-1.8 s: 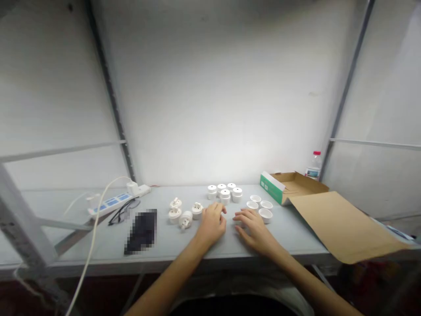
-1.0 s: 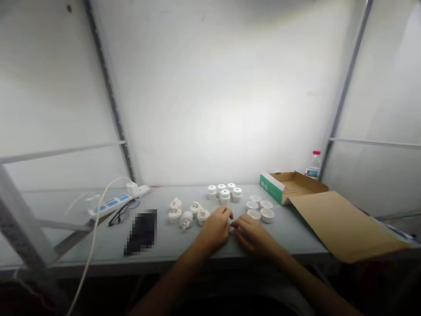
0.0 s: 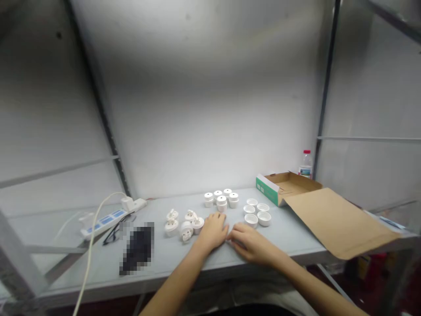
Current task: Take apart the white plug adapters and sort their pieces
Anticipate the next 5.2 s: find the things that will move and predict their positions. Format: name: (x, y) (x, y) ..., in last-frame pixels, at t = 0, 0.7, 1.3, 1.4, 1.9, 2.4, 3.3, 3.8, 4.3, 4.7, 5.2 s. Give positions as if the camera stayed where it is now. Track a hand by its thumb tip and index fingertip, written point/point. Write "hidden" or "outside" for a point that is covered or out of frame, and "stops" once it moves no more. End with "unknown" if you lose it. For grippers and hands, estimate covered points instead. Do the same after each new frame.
white plug adapter: (222, 204) hidden hidden hidden (227, 217) (226, 223) (230, 233) (231, 236) (231, 233) (230, 234) (226, 231)
white plug adapter: (234, 200) (234, 200) (237, 210) (238, 212) (239, 218) stops
white plug adapter: (209, 199) (207, 198) (210, 200) (210, 203) (208, 208) stops
white plug adapter: (227, 193) (229, 192) (232, 200) (233, 202) (232, 208) stops
left hand: (227, 225)/(228, 220) (233, 193)/(226, 186) (236, 203)/(234, 197) (236, 206)/(235, 199) (234, 210)/(230, 199) (228, 232)/(232, 217) (228, 244)/(233, 234) (229, 240)/(232, 235) (229, 241)/(235, 230) (230, 241)/(234, 230) (227, 239)/(231, 226)
right hand: (233, 243)/(230, 245) (233, 243)/(230, 245) (234, 242)/(230, 244) (235, 239)/(233, 241) (242, 225)/(246, 232) (235, 234)/(233, 223) (236, 243)/(227, 227) (238, 242)/(226, 233) (238, 241)/(228, 234) (238, 241)/(226, 231) (242, 232)/(237, 220)

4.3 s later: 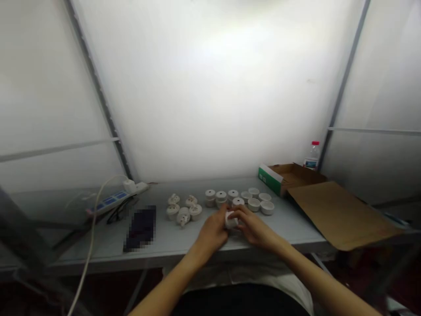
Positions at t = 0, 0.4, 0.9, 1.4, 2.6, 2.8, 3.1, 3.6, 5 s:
white plug adapter: (231, 219) (230, 220) (226, 217) (226, 216) (219, 218) (216, 218) (212, 218) (205, 217) (205, 217)
white plug adapter: (238, 204) (238, 204) (238, 204) (238, 204) (238, 204) (238, 204) (237, 205) (237, 207) (235, 216)
white round adapter cap: hidden hidden (237, 209) (250, 203) hidden hidden hidden hidden (255, 210)
left hand: (228, 227)/(234, 217) (229, 226)/(234, 217) (227, 225)/(231, 212) (229, 222)/(229, 209) (220, 219)/(226, 215) (220, 216)/(224, 212) (230, 219)/(232, 215) (234, 224)/(240, 220) (231, 230)/(236, 205)
right hand: (238, 227)/(228, 220) (237, 227)/(226, 217) (242, 219)/(237, 207) (248, 207)/(252, 199) (243, 209)/(240, 201) (239, 214)/(235, 204) (238, 214)/(235, 202) (238, 214)/(234, 205) (236, 224)/(229, 212)

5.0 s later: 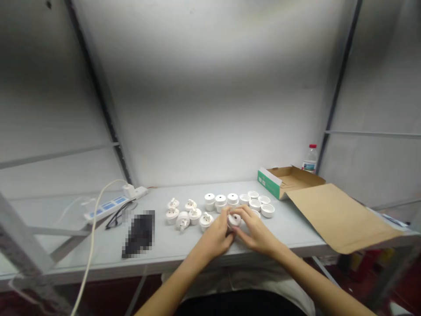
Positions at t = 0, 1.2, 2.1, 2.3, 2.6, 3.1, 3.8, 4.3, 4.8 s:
white plug adapter: (234, 220) (233, 224) (232, 224) (233, 224) (233, 225) (233, 225) (232, 225) (230, 226) (229, 229)
left hand: (231, 234)/(236, 209) (231, 234)/(236, 218) (229, 235)/(238, 217) (229, 236)/(238, 218) (229, 236)/(239, 219) (229, 236)/(239, 218) stops
right hand: (235, 228)/(229, 216) (236, 226)/(227, 217) (237, 227)/(228, 220) (238, 228)/(228, 220) (238, 228)/(228, 220) (237, 228)/(228, 220) (238, 229)/(228, 221) (240, 231)/(229, 228) (235, 236)/(227, 226)

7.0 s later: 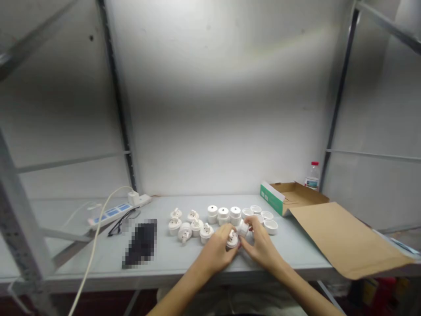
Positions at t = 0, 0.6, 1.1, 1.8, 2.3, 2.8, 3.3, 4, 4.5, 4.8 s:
white plug adapter: (232, 240) (232, 243) hidden hidden hidden hidden hidden (211, 224) stops
white plug adapter: (223, 215) (223, 215) (223, 215) (223, 215) (226, 212) (243, 218) (233, 222) (237, 227) (239, 231) (239, 231)
white round adapter cap: (243, 228) (244, 226) (249, 217) stops
left hand: (238, 243)/(240, 237) (237, 245)/(242, 237) (222, 236)/(231, 227) (224, 214)/(225, 212) (225, 214)/(227, 208) (241, 217)/(247, 207) (233, 223)/(238, 214) (239, 233)/(242, 218) (241, 243)/(244, 230) (235, 241)/(240, 224)
right hand: (243, 235)/(243, 224) (246, 232)/(244, 233) (247, 239)/(235, 237) (245, 246)/(231, 229) (244, 245)/(230, 230) (243, 234)/(233, 221) (249, 239)/(239, 217) (239, 241)/(235, 217) (239, 234)/(234, 223) (244, 227)/(238, 220)

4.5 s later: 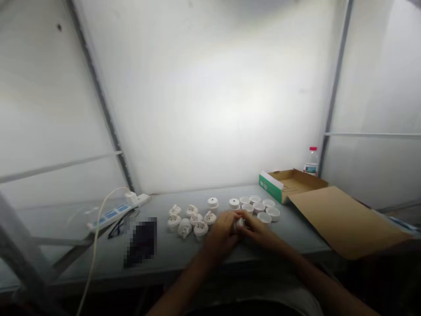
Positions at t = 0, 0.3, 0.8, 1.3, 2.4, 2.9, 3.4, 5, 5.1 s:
white plug adapter: (238, 224) (238, 223) (237, 228) (236, 228) (232, 226) (231, 229) hidden hidden hidden
white round adapter cap: hidden hidden hidden hidden (244, 221) (241, 222) (242, 219) (258, 214) (258, 214)
left hand: (241, 234)/(243, 222) (235, 233)/(239, 216) (236, 236)/(237, 227) (233, 234)/(236, 228) (239, 230)/(235, 222) (236, 228)/(238, 228) (230, 225)/(237, 223) (242, 214)/(239, 206) (241, 213)/(237, 206)
right hand: (238, 227)/(233, 215) (243, 219)/(237, 212) (235, 236)/(235, 224) (240, 232)/(235, 225) (250, 229)/(244, 221) (243, 229)/(235, 221) (247, 223)/(241, 219) (235, 241)/(229, 237) (238, 234)/(236, 237)

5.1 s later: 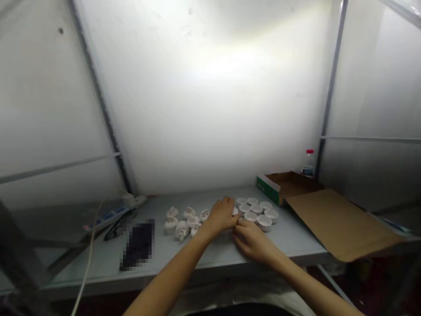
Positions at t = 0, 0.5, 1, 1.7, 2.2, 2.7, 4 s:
left hand: (239, 215)/(235, 208) (240, 223)/(240, 214) (232, 237)/(237, 216) (212, 220)/(220, 208) (234, 233)/(231, 216) (230, 238)/(234, 225) (232, 240)/(235, 224)
right hand: (236, 236)/(233, 239) (245, 215)/(247, 225) (233, 231)/(232, 210) (232, 235)/(227, 219) (235, 232)/(232, 217) (236, 235)/(232, 221) (237, 232)/(231, 226)

